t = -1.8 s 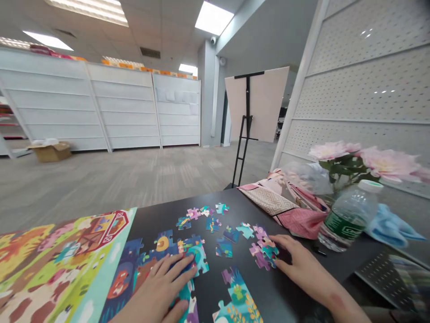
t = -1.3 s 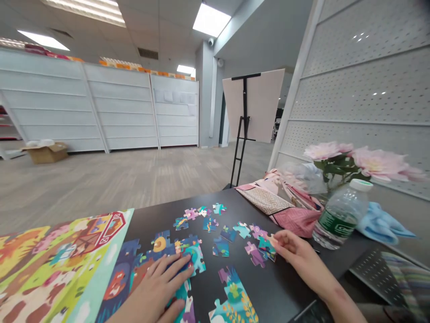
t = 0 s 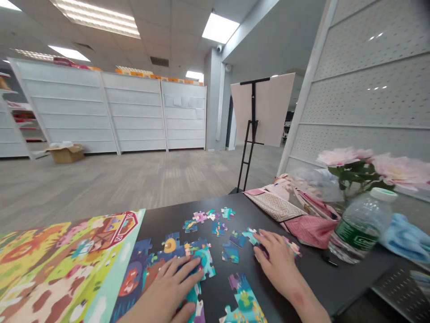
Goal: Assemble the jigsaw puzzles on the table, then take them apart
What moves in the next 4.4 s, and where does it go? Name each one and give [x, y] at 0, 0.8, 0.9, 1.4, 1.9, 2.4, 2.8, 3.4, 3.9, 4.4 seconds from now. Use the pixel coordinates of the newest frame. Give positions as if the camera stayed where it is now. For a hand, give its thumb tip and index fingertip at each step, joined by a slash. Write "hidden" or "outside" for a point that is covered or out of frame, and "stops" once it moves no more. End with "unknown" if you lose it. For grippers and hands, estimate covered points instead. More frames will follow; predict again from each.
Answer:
teal puzzle piece with orange back: [251, 236] [251, 234] [248, 239] [211, 280] [207, 276] [213, 292] stops
left hand: [191, 303]/[206, 274] [192, 305]/[207, 273] [192, 305]/[207, 273] [191, 306]/[209, 270] [188, 306]/[203, 287] [190, 300]/[202, 294] [190, 302]/[203, 294] [189, 306]/[202, 295] [189, 305]/[201, 295] [191, 309]/[202, 290]
right hand: [260, 245]/[255, 236] [262, 234]/[255, 231] [258, 238]/[252, 238] [215, 290]/[205, 279] [209, 289]/[199, 302] outside/[231, 289] outside/[234, 303] [244, 276]/[240, 283] [245, 263]/[242, 274] [231, 224]/[227, 224]

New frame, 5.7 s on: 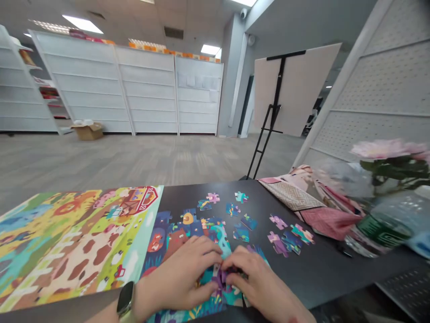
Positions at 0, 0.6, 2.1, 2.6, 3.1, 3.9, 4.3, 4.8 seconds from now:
leaf-patterned puzzle corner section: [252, 265] [264, 276] stops
white rabbit-face puzzle piece: [229, 284] [245, 285] stops
teal rabbit-ears puzzle piece: [241, 196] [241, 196] [241, 196] [241, 196] [239, 195] [241, 248] [245, 255] [251, 268]
left hand: [213, 285]/[224, 272] [231, 308]/[241, 303] unknown
right hand: [230, 278]/[221, 280] [257, 246]/[252, 248] [270, 260]/[260, 239] [296, 239]/[282, 226] [236, 187]/[241, 187] [246, 252]/[237, 238] [248, 249]/[239, 239] [256, 236]/[245, 235]

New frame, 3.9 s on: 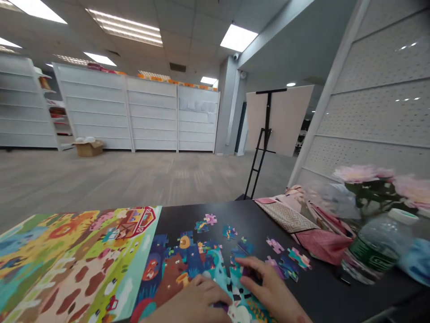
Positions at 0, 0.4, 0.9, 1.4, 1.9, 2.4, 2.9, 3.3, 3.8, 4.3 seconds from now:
teal rabbit-ears puzzle piece: [236, 274] [241, 280] [247, 296] stops
teal and coral puzzle piece: [300, 258] [300, 258] [300, 258] [300, 258] [298, 257] [298, 256] [295, 255] [296, 255] [250, 253] [233, 265]
left hand: outside outside outside/[229, 316] [251, 317]/[237, 299] [246, 308]/[246, 301] [244, 306]/[248, 298] outside/[252, 301] [220, 282]/[232, 261] [223, 297]/[230, 262] [222, 297]/[234, 270]
right hand: [242, 279]/[233, 263] [244, 275]/[235, 264] [252, 260]/[242, 259] [254, 256]/[247, 251] [309, 252]/[300, 246] [297, 263]/[297, 268] [295, 258]/[297, 257] [300, 255]/[297, 249] [258, 249]/[254, 243] [239, 257]/[231, 261]

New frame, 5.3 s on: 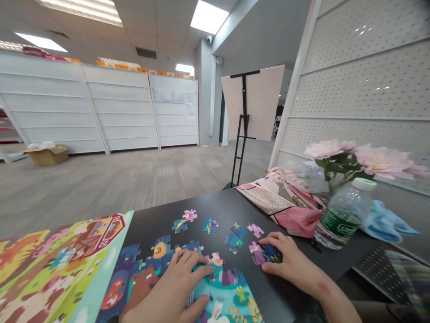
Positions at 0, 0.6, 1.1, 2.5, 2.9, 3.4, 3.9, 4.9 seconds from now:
purple puzzle piece: [257, 253] [254, 236] [227, 258] [228, 266] stops
lilac puzzle piece: [255, 230] [255, 230] [255, 230] [262, 226] [251, 221] [220, 239] [220, 245] [220, 246]
blue patterned puzzle piece: [211, 225] [211, 225] [211, 225] [211, 225] [211, 225] [211, 225] [211, 225] [197, 224]
left hand: [207, 299]/[218, 276] [205, 303]/[218, 277] [205, 303]/[218, 274] [205, 303]/[217, 274] [207, 301]/[214, 274] [210, 304]/[215, 274] [209, 305]/[215, 274] [211, 281]/[212, 275]
right hand: [266, 266]/[258, 244] [259, 244]/[260, 235] [231, 251]/[228, 248] [264, 228]/[267, 223] [252, 218]/[249, 213] [222, 236]/[222, 233] [226, 235]/[223, 236] [203, 222]/[198, 212]

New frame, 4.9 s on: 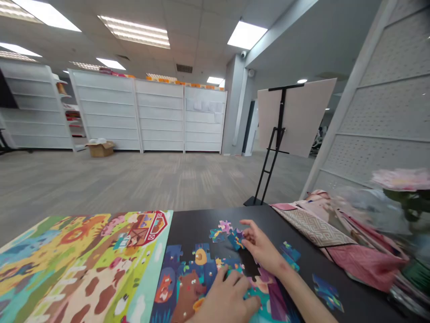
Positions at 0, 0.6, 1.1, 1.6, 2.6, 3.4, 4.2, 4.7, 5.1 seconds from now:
blue patterned puzzle piece: [237, 240] [241, 245] [241, 244] [248, 236] [243, 245] [248, 241] [243, 244] stops
blue puzzle piece with yellow streak: [217, 235] [217, 235] [217, 235] [217, 235] [217, 236] [232, 248] stops
left hand: [254, 310]/[254, 303] [256, 310]/[255, 302] [256, 309]/[255, 302] [255, 310]/[255, 303] [219, 244]/[223, 234] [227, 255]/[234, 257] [231, 260]/[235, 264] [231, 255]/[231, 263] [228, 249]/[232, 259]
right hand: [244, 239]/[238, 227] [248, 235]/[237, 234] [247, 251]/[243, 240] [248, 232]/[247, 222] [245, 231]/[238, 231] [246, 244]/[246, 238] [242, 241]/[243, 237] stops

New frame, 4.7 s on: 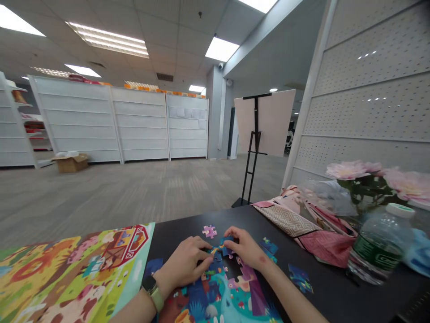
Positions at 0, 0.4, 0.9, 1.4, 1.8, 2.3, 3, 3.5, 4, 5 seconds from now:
pink puzzle piece: [210, 231] [210, 231] [210, 231] [210, 231] [210, 231] [210, 231] [210, 231] [208, 228] [233, 265] [234, 265]
left hand: [213, 259]/[214, 266] [209, 253]/[215, 262] [212, 258]/[218, 264] [214, 259]/[216, 267] [210, 261]/[216, 263] [207, 264]/[214, 260] [210, 263]/[222, 260] [210, 264]/[221, 260] [210, 264]/[223, 258] [233, 300]/[244, 280]
right hand: [226, 243]/[225, 240] [226, 241]/[226, 238] [226, 241]/[226, 238] [226, 243]/[226, 239] [224, 246]/[223, 243] [224, 248]/[222, 244] [226, 230]/[222, 228] [214, 232]/[212, 220] [236, 262]/[229, 261] [280, 236]/[270, 230]

